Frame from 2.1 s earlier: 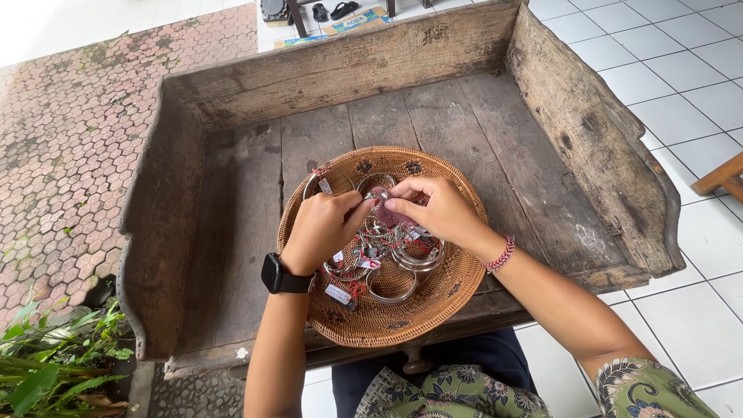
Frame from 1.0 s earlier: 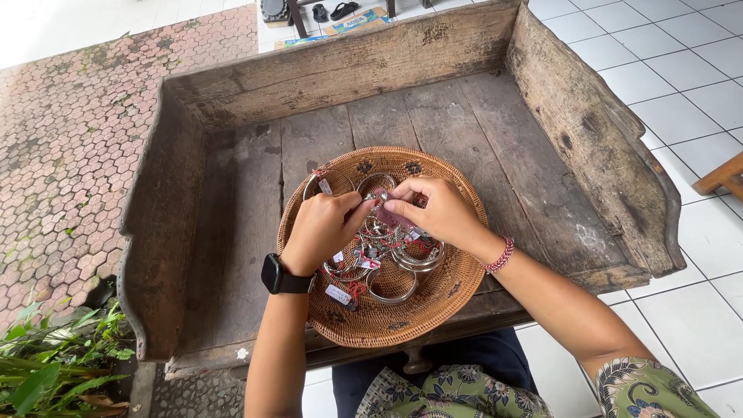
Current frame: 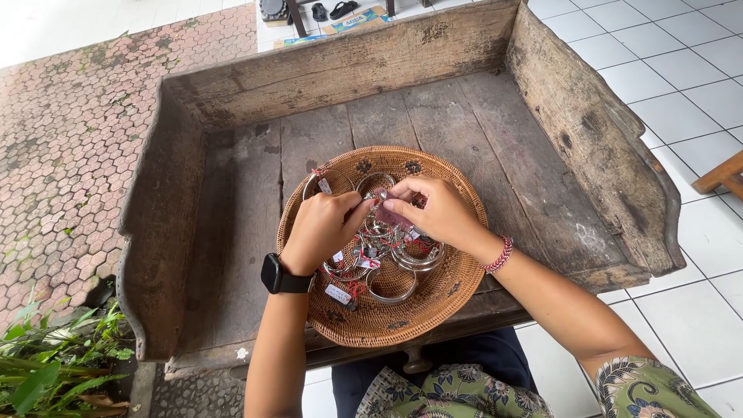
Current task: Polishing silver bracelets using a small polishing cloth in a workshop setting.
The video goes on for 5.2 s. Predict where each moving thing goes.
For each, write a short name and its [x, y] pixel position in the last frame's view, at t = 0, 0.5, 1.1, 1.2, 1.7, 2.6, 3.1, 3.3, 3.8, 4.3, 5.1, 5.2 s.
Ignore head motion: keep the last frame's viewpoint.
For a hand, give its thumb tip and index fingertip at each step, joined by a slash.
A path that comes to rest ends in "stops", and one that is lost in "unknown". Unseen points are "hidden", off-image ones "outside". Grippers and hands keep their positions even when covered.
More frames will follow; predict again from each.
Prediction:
right hand: [387, 204]/[387, 201] [386, 204]/[386, 199] [390, 199]/[388, 205] [390, 195]/[386, 205] [386, 195]/[380, 214] [385, 200]/[383, 206] [387, 207]/[390, 204] [386, 208]/[387, 206] [388, 192]/[382, 203] [385, 200]/[381, 195] [386, 204]/[380, 209] [386, 201]/[379, 205]

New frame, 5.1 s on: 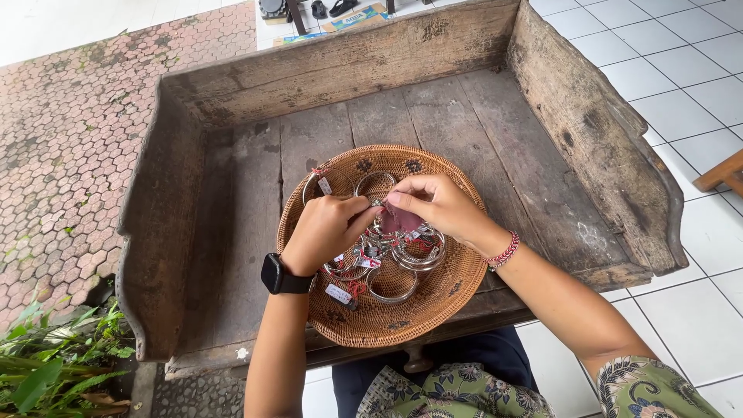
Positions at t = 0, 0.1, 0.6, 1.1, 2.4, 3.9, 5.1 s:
maroon polishing cloth: [399, 216] [396, 218] [398, 222] [395, 220] [392, 202] stops
left hand: [377, 210]/[355, 227] [377, 211]/[355, 226] [375, 209]/[357, 224] [373, 207]/[357, 222] [370, 203]/[350, 221] [370, 207]/[362, 189] [361, 196]/[360, 188]
right hand: [386, 204]/[381, 208] [386, 200]/[379, 205] [384, 210]/[388, 211] [383, 209]/[378, 206] [388, 195]/[383, 192] [396, 179]/[391, 194] [387, 191]/[386, 190]

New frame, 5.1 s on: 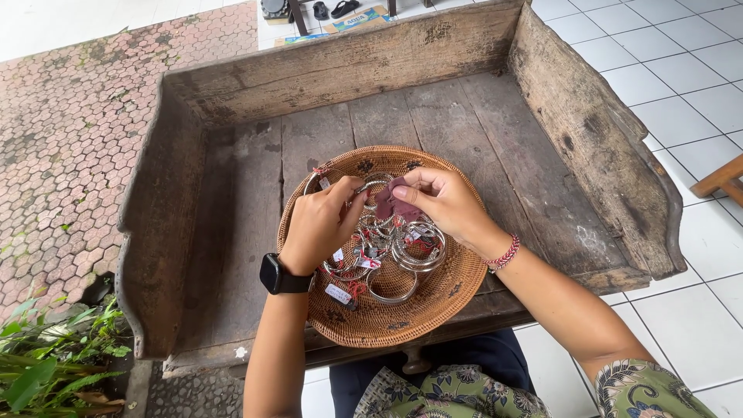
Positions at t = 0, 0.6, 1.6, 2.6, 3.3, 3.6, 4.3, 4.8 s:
right hand: [390, 192]/[389, 191] [381, 216]/[381, 206] [384, 207]/[386, 203] [387, 210]/[391, 203] [386, 212]/[383, 190] [391, 201]/[383, 192] [392, 205]/[383, 195] [389, 204]/[382, 199]

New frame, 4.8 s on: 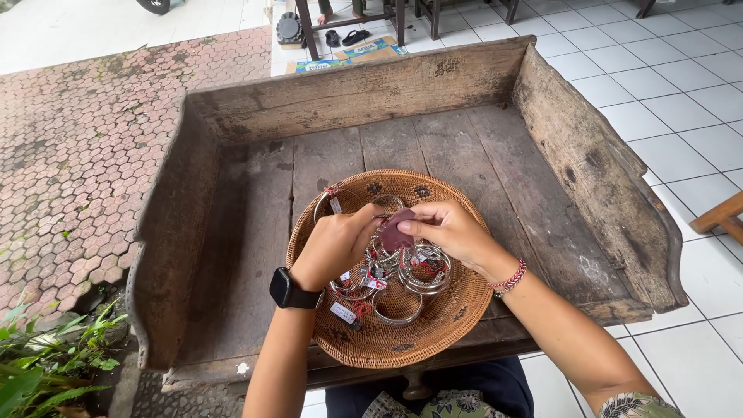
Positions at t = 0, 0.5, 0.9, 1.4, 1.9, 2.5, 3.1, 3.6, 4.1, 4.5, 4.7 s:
maroon polishing cloth: [397, 230] [397, 232] [397, 235] [402, 227] [400, 225] [401, 222] [407, 215] [403, 224] [402, 217] [411, 201] [411, 199]
left hand: [375, 223]/[380, 218] [376, 221]/[380, 218] [379, 226]/[375, 228] [400, 226]/[399, 221] [382, 226]/[385, 230] [380, 227]/[388, 217] [382, 232]/[393, 228] [385, 231]/[391, 230] [380, 221]/[388, 228] [381, 220]/[389, 222] [378, 215]/[386, 216]
right hand: [399, 226]/[392, 221] [399, 231]/[392, 225] [398, 231]/[391, 227] [398, 227]/[389, 222] [405, 218]/[398, 211] [410, 219]/[402, 209] [405, 211]/[394, 194] [396, 228]/[392, 218] [401, 219]/[405, 204] [414, 203]/[419, 187] [421, 196]/[423, 184]

